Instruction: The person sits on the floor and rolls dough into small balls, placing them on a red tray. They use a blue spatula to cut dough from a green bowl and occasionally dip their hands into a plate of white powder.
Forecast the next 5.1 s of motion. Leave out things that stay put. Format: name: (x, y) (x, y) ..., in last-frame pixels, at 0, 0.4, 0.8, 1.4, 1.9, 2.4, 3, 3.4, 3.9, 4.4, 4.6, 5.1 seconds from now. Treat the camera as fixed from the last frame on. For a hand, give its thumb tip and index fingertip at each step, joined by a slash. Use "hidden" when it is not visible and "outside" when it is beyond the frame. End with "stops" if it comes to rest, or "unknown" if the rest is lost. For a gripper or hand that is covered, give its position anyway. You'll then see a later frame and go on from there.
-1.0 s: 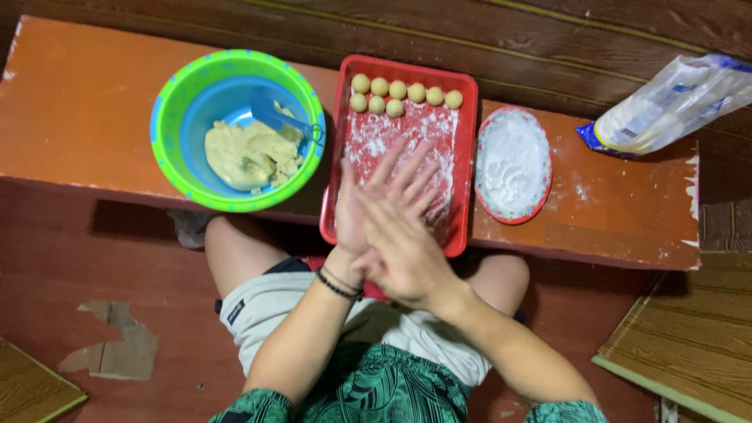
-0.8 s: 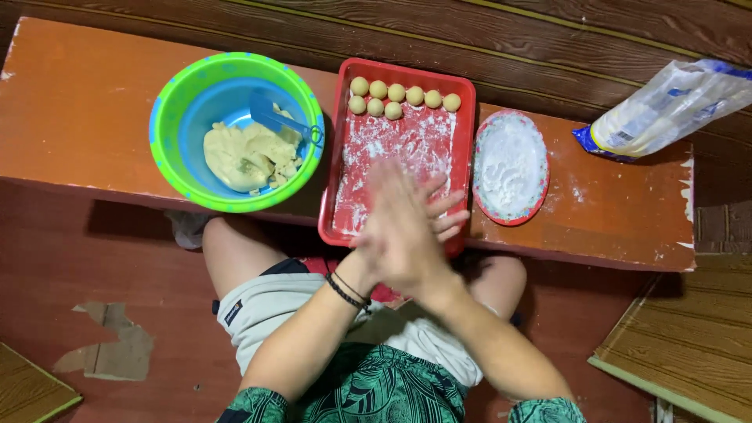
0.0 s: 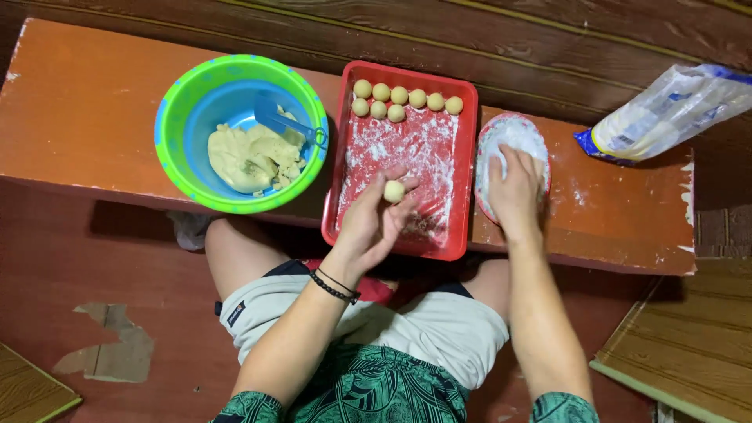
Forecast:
small pale yellow dough ball: (394, 192) (391, 171) (394, 165) (389, 218) hidden hidden hidden (383, 196) (384, 197) (385, 198) (394, 191) (399, 181)
left hand: (385, 176)/(405, 168) (328, 155)/(394, 140) (333, 153)/(396, 135) (339, 163)/(393, 142) (381, 181)/(427, 172) (380, 187)/(412, 179) (386, 179)/(415, 182) (390, 179)/(400, 158) (363, 171)/(399, 156) (387, 180)/(403, 169) (397, 170)/(410, 157) (388, 160)/(409, 149)
right hand: (494, 158)/(500, 144) (504, 201)/(493, 181) (415, 245)/(386, 214) (374, 220)/(372, 177) (369, 222)/(365, 184) (385, 205)/(382, 168) (384, 211)/(383, 178) (444, 182)/(447, 160) (383, 212)/(375, 182) (421, 198)/(421, 178) (407, 205)/(411, 186) (390, 190)/(399, 169)

